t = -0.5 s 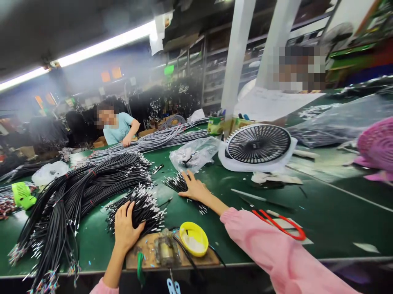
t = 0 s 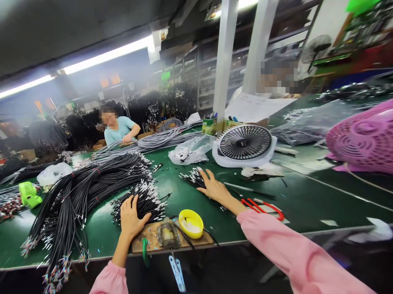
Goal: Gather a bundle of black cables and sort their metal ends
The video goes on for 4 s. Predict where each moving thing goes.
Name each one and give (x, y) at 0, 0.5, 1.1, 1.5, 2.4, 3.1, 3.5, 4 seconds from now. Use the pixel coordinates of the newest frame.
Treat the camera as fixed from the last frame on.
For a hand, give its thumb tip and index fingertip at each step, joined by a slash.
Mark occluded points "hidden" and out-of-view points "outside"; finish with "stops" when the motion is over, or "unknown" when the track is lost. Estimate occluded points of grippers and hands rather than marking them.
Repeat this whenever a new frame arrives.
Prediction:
small bundle of short black cables: (204, 185) (204, 176) (204, 181) (208, 177) (215, 184) (215, 186) (221, 190) (221, 190)
left hand: (144, 212)/(136, 196) (147, 217)/(137, 197) (144, 214)/(137, 197) (144, 214)/(137, 197) (147, 216)/(134, 198) (143, 211)/(138, 210) (136, 206)/(134, 200) (136, 211)/(134, 200)
right hand: (198, 187)/(199, 171) (200, 180)/(206, 174) (197, 181)/(206, 174) (200, 171)/(204, 173) (207, 177)/(235, 180) (216, 178)/(229, 176) (170, 190)/(169, 190) (152, 235)/(147, 230)

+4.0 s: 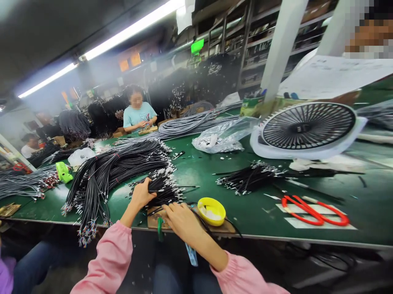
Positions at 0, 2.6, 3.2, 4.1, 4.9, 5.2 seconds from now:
thick bundle of metal-tipped black cables: (157, 189) outside outside (151, 291) (161, 289) outside
left hand: (153, 192)/(152, 183) outside outside (153, 271)/(147, 267) (165, 273)/(161, 271) (170, 280)/(165, 279)
right hand: (168, 214)/(163, 209) (153, 288)/outside (175, 292)/outside outside (172, 280)/outside (177, 285)/outside

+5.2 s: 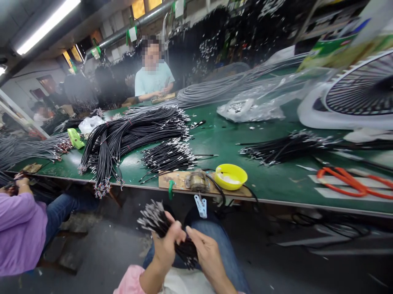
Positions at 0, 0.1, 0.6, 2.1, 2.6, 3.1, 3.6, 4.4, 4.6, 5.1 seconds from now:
thick bundle of metal-tipped black cables: (169, 233) (166, 227) (155, 213) (163, 223) (143, 212) (150, 217) (147, 208) (156, 217) (133, 208) (154, 230)
single metal-tipped black cable: hidden hidden hidden hidden hidden hidden hidden hidden (185, 224) (177, 227)
left hand: (180, 223)/(174, 222) (165, 210)/(159, 213) (143, 193)/(139, 192) (167, 201)/(161, 200) (141, 195)/(138, 193) (156, 201)/(151, 197) (149, 192)/(145, 188) (154, 198)/(151, 194) (131, 193)/(130, 196) (151, 214)/(150, 212)
right hand: (184, 227)/(193, 244) (189, 224)/(198, 241) (187, 205)/(197, 226) (185, 244)/(190, 260) (184, 223)/(188, 235) (165, 228)/(178, 243) (184, 222)/(189, 236) (179, 227)/(175, 226) (209, 236)/(208, 238) (193, 224)/(193, 227)

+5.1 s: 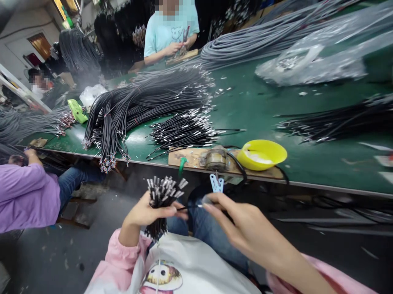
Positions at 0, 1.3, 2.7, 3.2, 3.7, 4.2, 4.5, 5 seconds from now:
thick bundle of metal-tipped black cables: (161, 208) (161, 202) (159, 198) (158, 196) (143, 190) (147, 196) (150, 195) (141, 191)
left hand: (158, 193)/(157, 190) (159, 179)/(163, 181) (144, 179)/(145, 174) (137, 176)/(140, 180) (126, 175)/(130, 176) (134, 182)/(133, 179) (132, 178)/(134, 176) (124, 177)/(126, 176)
right hand: (209, 206)/(206, 208) (170, 209)/(183, 220) (175, 209)/(181, 223) (175, 215)/(178, 229) (176, 206)/(180, 219) (172, 198)/(175, 209) (176, 202)/(176, 212) (180, 201)/(181, 213)

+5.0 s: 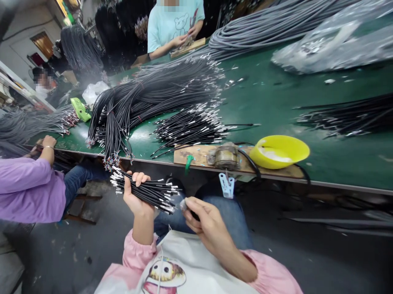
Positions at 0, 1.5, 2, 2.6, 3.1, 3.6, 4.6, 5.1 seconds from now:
thick bundle of metal-tipped black cables: (145, 190) (139, 174) (149, 166) (165, 168) (150, 172) (155, 178) (142, 176) (156, 180)
left hand: (127, 176)/(129, 175) (130, 159)/(129, 156) (143, 150)/(137, 151) (147, 153)/(147, 151) (137, 159)/(138, 158) (137, 164)/(139, 163) (128, 163)/(132, 169) (138, 166)/(141, 167)
right hand: (186, 202)/(186, 213) (310, 172)/(290, 193) unknown

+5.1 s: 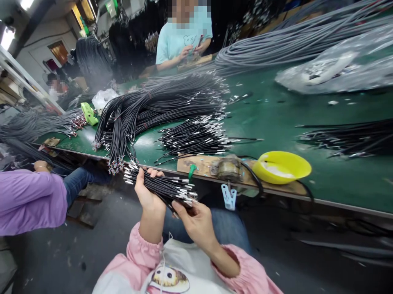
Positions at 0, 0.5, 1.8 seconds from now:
left hand: (142, 170)/(146, 172) (150, 166)/(153, 166) (148, 174)/(147, 172)
right hand: (171, 201)/(174, 208) (174, 206)/(178, 211) (172, 208)/(174, 225)

